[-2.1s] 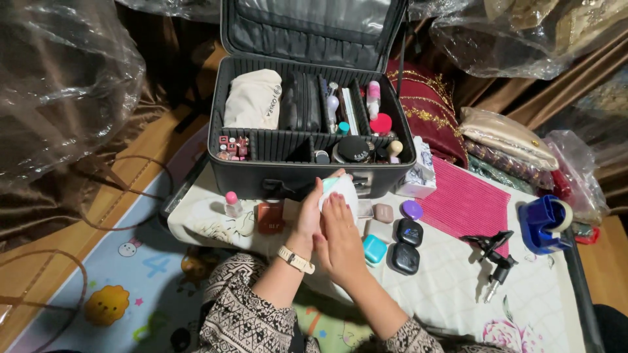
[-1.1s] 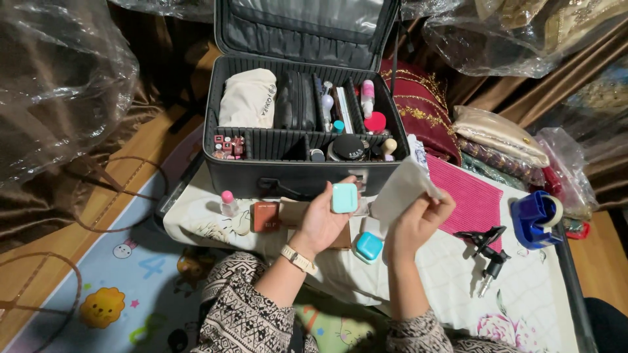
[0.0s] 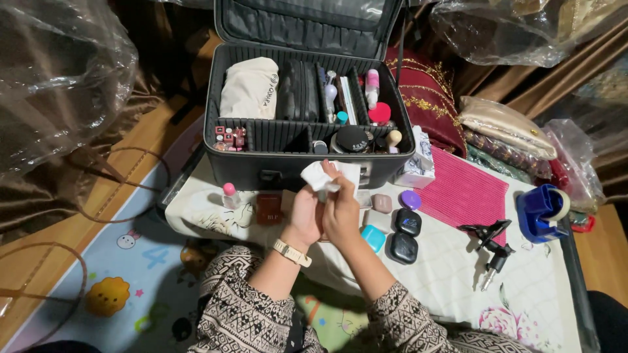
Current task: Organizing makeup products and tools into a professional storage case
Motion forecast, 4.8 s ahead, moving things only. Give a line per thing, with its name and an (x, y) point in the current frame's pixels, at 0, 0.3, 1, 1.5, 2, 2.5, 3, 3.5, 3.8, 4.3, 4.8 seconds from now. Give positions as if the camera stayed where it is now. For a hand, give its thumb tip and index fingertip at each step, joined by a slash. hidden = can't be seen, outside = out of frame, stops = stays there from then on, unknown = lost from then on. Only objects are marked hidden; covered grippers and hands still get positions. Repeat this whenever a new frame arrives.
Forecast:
mint green blush compact: hidden hidden (329, 184) (328, 192) (327, 200) (327, 202) (330, 196) (327, 200) (326, 190) hidden hidden
white tissue: (329, 176) (327, 182) (321, 202) (336, 187) (338, 183) (337, 183) (374, 187) (333, 181) (324, 200) (321, 197) (328, 195)
left hand: (312, 180)/(333, 169) (312, 179)/(334, 169) (315, 178)/(335, 168) (318, 179)/(338, 173) (320, 183)/(337, 180) (326, 186)/(338, 180) (318, 176)/(341, 171) (316, 174)/(337, 167) (307, 174)/(330, 164) (289, 172)/(322, 162) (297, 175)/(325, 160)
right hand: (330, 189)/(331, 173) (328, 197)/(328, 191) (326, 218)/(327, 209) (339, 202)/(342, 190) (341, 198)/(344, 187) (342, 196)/(341, 187) (392, 195)/(397, 190) (329, 213)/(330, 202) (324, 214)/(324, 209) (321, 211)/(320, 202) (330, 212)/(328, 200)

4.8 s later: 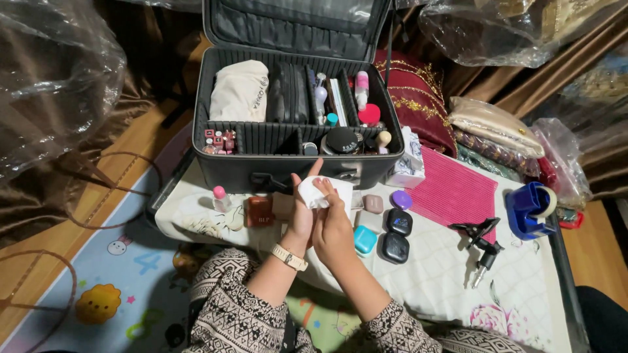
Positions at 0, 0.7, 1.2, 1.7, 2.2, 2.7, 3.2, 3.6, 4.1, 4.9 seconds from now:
mint green blush compact: hidden (314, 190) (311, 193) (319, 193) (319, 194) (329, 200) (319, 203) (317, 203) (300, 194) (311, 210)
white tissue: (322, 193) (317, 209) (322, 209) (314, 210) (323, 216) (355, 198) (341, 206) (346, 202) (326, 216) hidden
left hand: (291, 173)/(319, 158) (291, 174)/(322, 165) (289, 173)/(320, 162) (299, 176)/(326, 169) (298, 173)/(330, 168) (312, 177)/(341, 173) (308, 181)/(319, 192) (307, 182)/(315, 197) (284, 168)/(302, 180) (291, 164)/(330, 184)
right hand: (323, 210)/(321, 197) (322, 224)/(322, 216) (325, 217)/(328, 204) (314, 222)/(316, 212) (329, 229)/(328, 217) (362, 214)/(368, 205) (355, 212)/(354, 209) (359, 206)/(360, 203) (340, 215)/(339, 207) (320, 226)/(313, 194)

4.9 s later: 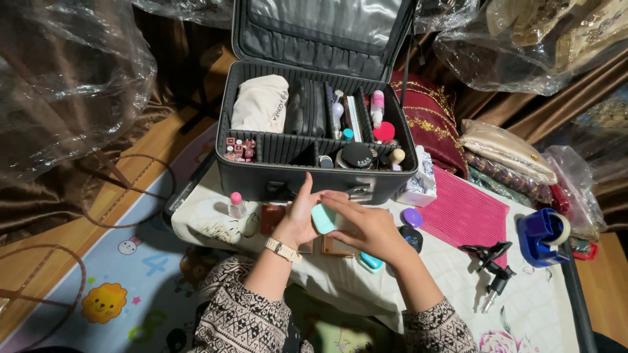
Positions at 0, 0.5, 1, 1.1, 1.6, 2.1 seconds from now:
mint green blush compact: (323, 218) (337, 197) (340, 197) (342, 200) (343, 194) (341, 193)
white tissue: hidden hidden hidden hidden (395, 211) (389, 226)
left hand: (304, 172)/(341, 194) (324, 184)/(343, 188) stops
right hand: (331, 233)/(326, 201) (337, 215)/(346, 185) (351, 206)/(349, 186) (360, 201)/(354, 184) (417, 196)/(410, 186) (406, 207)/(398, 198)

